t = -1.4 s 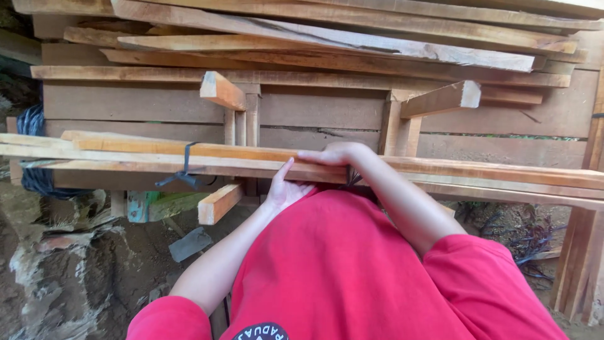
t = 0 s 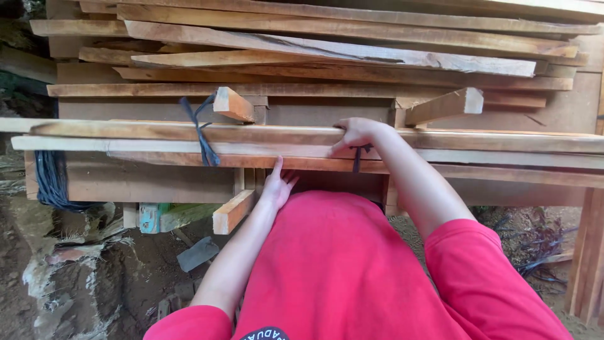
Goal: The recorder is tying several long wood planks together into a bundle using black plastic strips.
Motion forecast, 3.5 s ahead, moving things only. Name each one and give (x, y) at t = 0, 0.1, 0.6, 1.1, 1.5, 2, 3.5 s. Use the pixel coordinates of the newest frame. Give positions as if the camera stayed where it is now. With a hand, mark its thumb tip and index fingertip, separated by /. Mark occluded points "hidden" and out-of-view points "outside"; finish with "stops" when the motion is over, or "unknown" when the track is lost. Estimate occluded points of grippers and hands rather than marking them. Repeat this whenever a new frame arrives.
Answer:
tied bundle of long wood planks: (307, 149) (304, 145) (306, 143) (307, 146) (310, 149) (309, 146) (342, 167)
left hand: (281, 153)/(281, 163) (281, 150)/(282, 158) (284, 148)/(285, 153) (260, 142)/(275, 150) (260, 141)/(274, 151) (250, 149)/(268, 155) (249, 172)/(268, 146)
right hand: (329, 162)/(336, 133) (329, 148)/(344, 129) (331, 146)/(344, 138) (344, 132)/(365, 135) (349, 123)/(354, 127) (362, 130)/(373, 129) (426, 173)/(456, 177)

